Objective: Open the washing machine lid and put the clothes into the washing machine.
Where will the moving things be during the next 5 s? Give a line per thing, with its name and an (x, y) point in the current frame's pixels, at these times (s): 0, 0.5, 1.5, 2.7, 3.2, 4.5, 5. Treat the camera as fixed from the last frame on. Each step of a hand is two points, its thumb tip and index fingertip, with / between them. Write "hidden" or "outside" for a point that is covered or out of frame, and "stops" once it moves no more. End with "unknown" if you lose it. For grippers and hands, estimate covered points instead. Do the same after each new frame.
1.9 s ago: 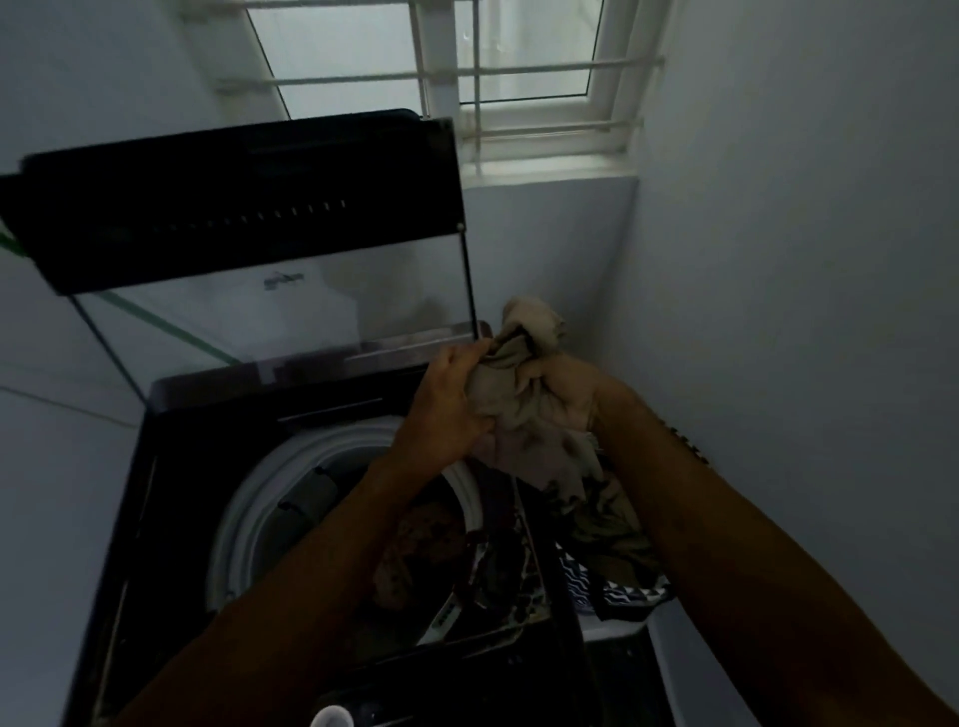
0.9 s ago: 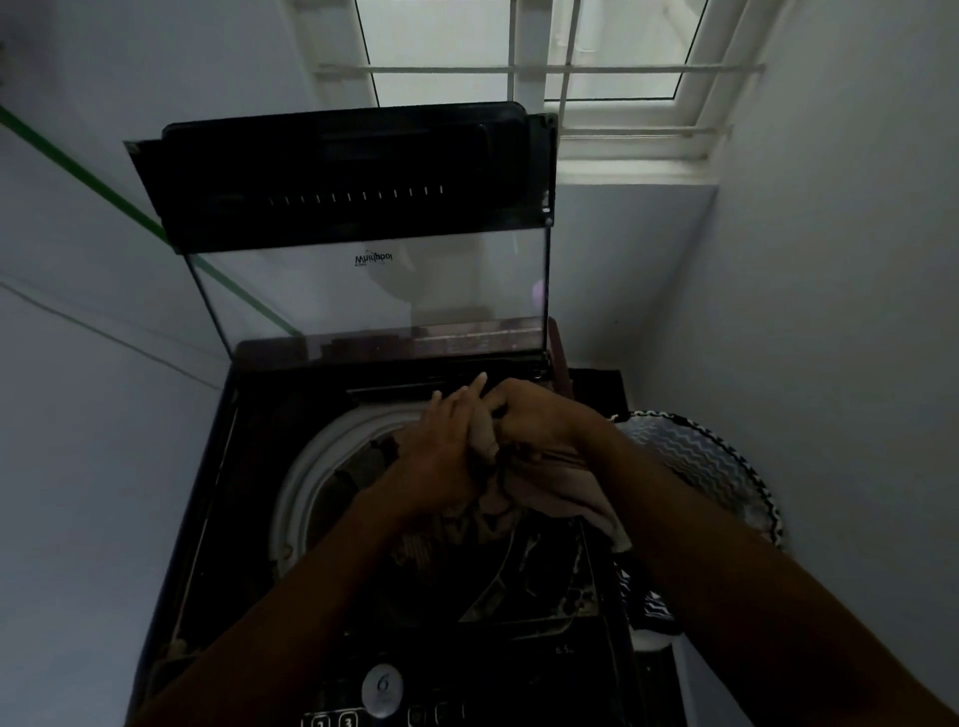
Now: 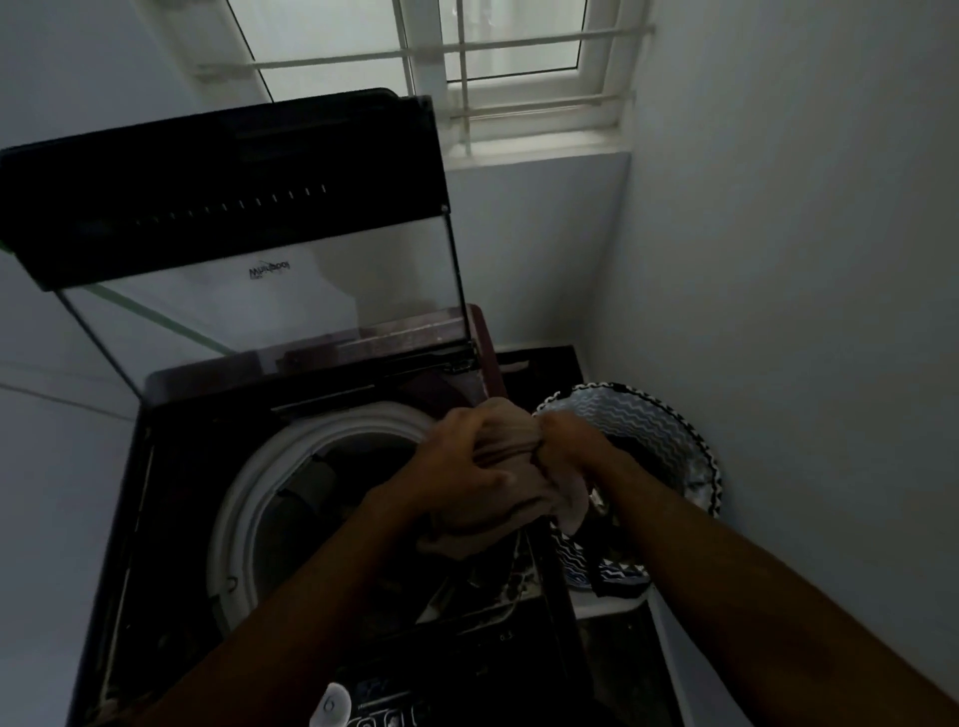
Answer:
large beige cloth: (502, 483) (457, 465) (543, 479) (495, 457) (534, 467) (372, 476) (358, 505)
left hand: (510, 481)/(493, 412) (440, 451)/(420, 409) (558, 493)/(522, 415) (457, 489)/(442, 436) (524, 482)/(509, 407) (333, 484)/(315, 443) (336, 542)/(341, 521)
right hand: (531, 449)/(536, 445) (431, 417)/(429, 417) (549, 448)/(530, 423) (535, 458)/(514, 418) (542, 461)/(527, 432) (378, 453)/(391, 429) unknown

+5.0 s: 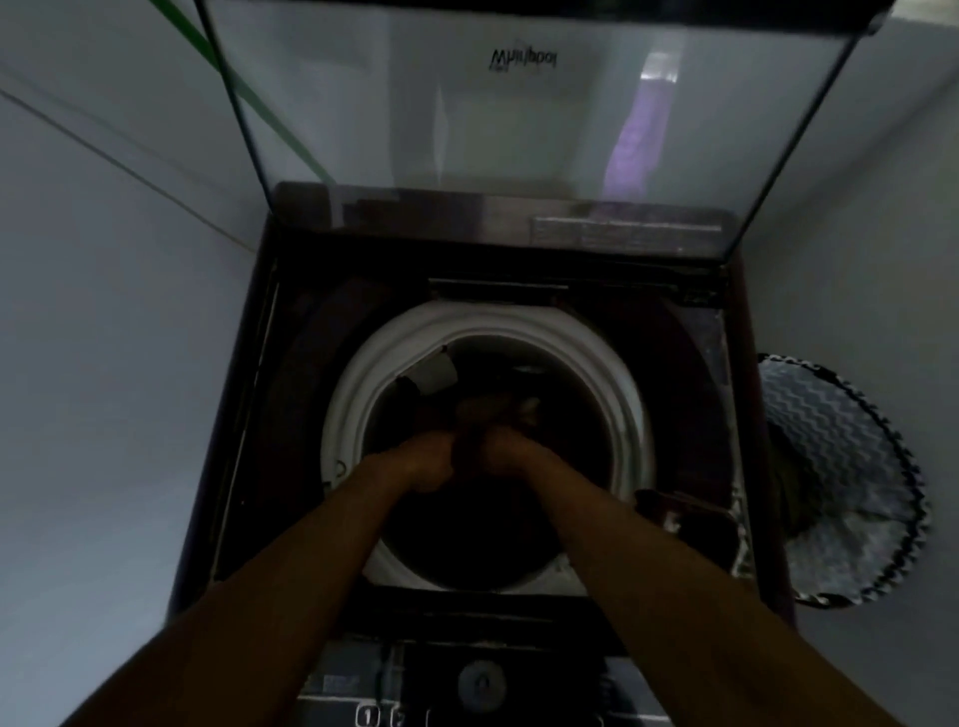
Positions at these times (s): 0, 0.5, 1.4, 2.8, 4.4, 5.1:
small olive-khaki garment: (790, 480) (790, 480) (790, 480) (793, 468) (622, 406) hidden
left hand: (455, 456)/(457, 431) (467, 410)/(464, 391) (841, 416)/(872, 398) (793, 506)/(807, 428) (664, 425)/(682, 381) (528, 427)/(533, 393)

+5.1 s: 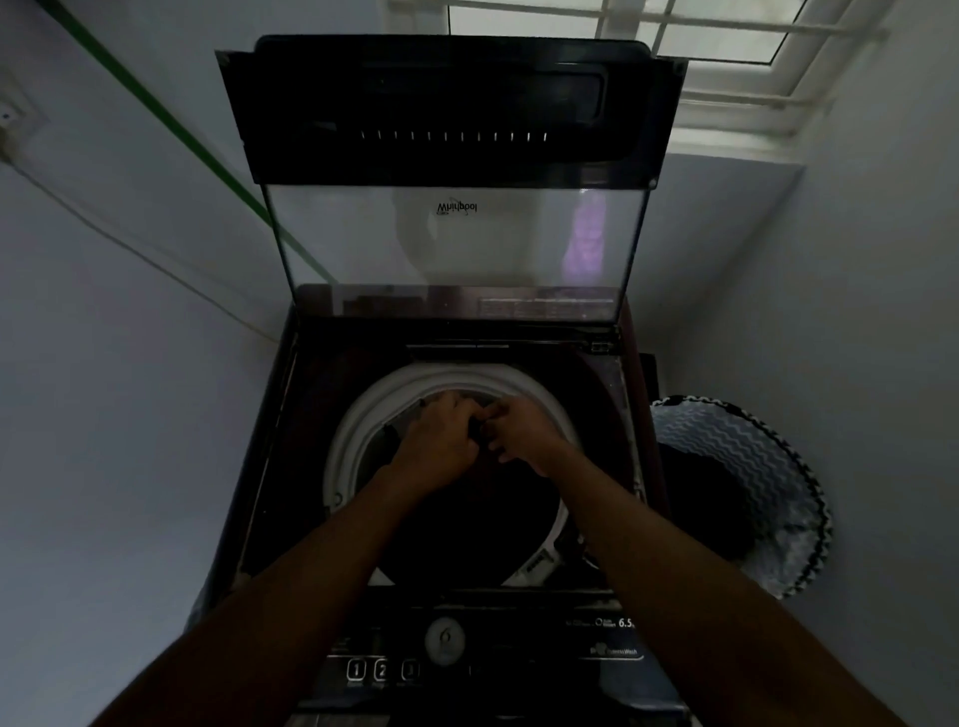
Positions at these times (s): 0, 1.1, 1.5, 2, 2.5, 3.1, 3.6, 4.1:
dark blue cloth: (704, 498) (704, 498) (650, 507) (641, 516) (643, 509) (705, 484) (641, 416) (583, 417)
left hand: (475, 441)/(480, 418) (714, 458)/(724, 451) (692, 478)/(675, 459) (695, 491)/(683, 463) (719, 488)/(719, 413) (814, 454)/(781, 395) (676, 343)/(654, 318) (499, 416)/(492, 372)
right hand: (480, 425)/(479, 427) (751, 486)/(738, 485) (712, 486)/(724, 491) (703, 494)/(699, 498) (723, 437)/(714, 441) (793, 394)/(799, 389) (709, 319)/(679, 289) (564, 419)/(557, 403)

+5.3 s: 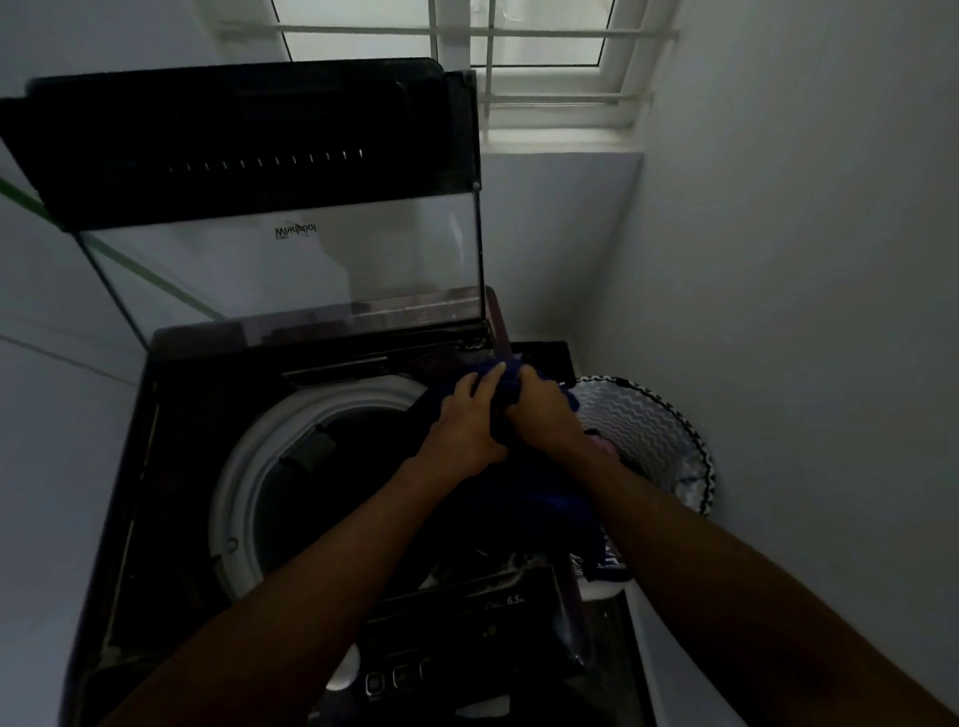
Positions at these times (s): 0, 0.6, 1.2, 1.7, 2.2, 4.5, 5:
dark blue cloth: (509, 457) (388, 445) (349, 490) hidden hidden hidden hidden
pink satin cloth: (602, 447) (602, 447) (602, 447) (602, 447) (602, 447) (631, 409) (617, 363)
left hand: (500, 455)/(501, 366) (344, 453)/(357, 446) (339, 477)/(343, 437) (406, 419)/(421, 392) (583, 421)/(598, 408) (617, 397)/(612, 390) (604, 406)/(580, 298)
right hand: (508, 403)/(519, 384) (384, 449)/(381, 416) (361, 472)/(360, 455) (459, 395)/(450, 389) (619, 427)/(609, 432) unknown

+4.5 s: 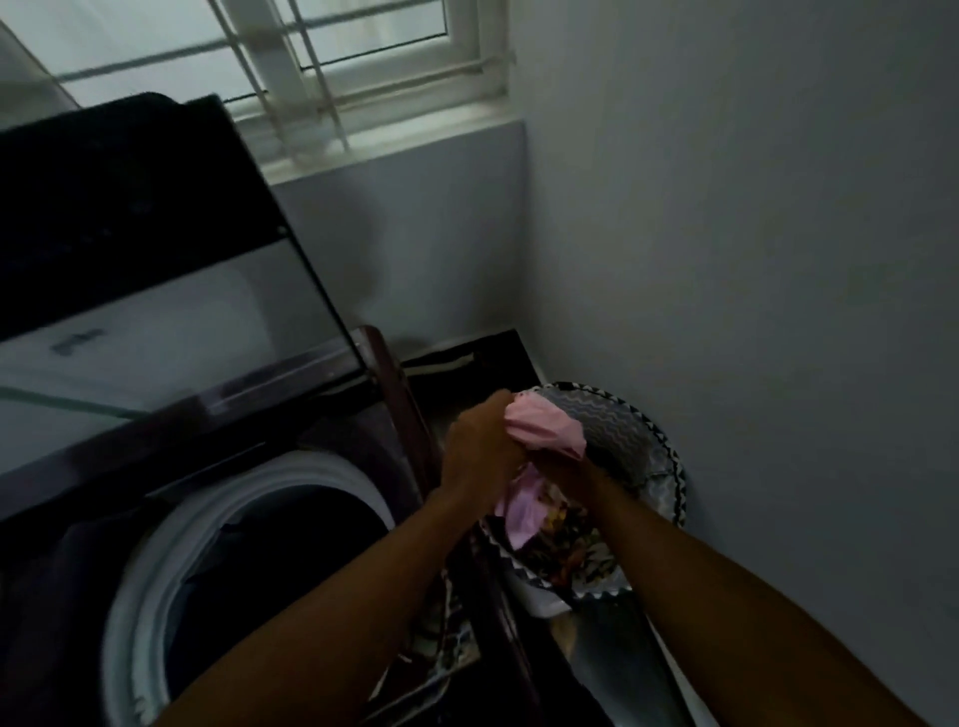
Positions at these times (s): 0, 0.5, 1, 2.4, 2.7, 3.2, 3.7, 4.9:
pink satin cloth: (535, 450) (480, 425) (354, 488) (427, 534) (430, 531) (373, 531) (374, 514) (370, 512)
left hand: (526, 429)/(516, 426) (495, 464)/(424, 350) (279, 492)/(282, 411) (476, 515)/(468, 440) (489, 520)/(447, 416) (353, 478)/(343, 470) (323, 556)/(319, 500) (340, 534)/(331, 506)

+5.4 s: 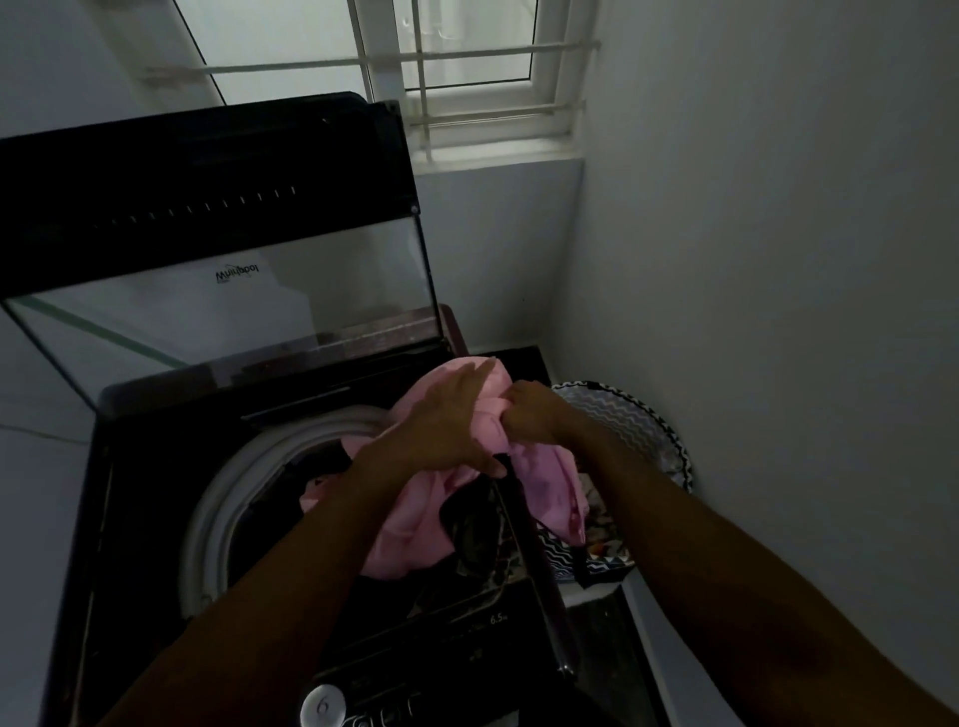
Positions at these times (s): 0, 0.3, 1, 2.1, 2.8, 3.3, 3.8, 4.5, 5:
pink satin cloth: (450, 472) (461, 463) (415, 441) (417, 453) (395, 453) (380, 486) (369, 487) (352, 521) (345, 522)
left hand: (499, 477)/(486, 363) (505, 403)/(489, 376) (392, 421)/(389, 396) (406, 423)/(415, 401) (417, 432)/(387, 332) (345, 440)/(335, 419) (373, 453)/(328, 400) (338, 515)/(299, 478) (322, 518)/(282, 502)
right hand: (499, 416)/(500, 410) (495, 382)/(481, 390) (501, 467)/(491, 395) (502, 460)/(471, 396) (406, 372)/(399, 360) (422, 480)/(401, 411) (347, 422)/(341, 410) (344, 514)/(334, 482) (324, 552)/(356, 486)

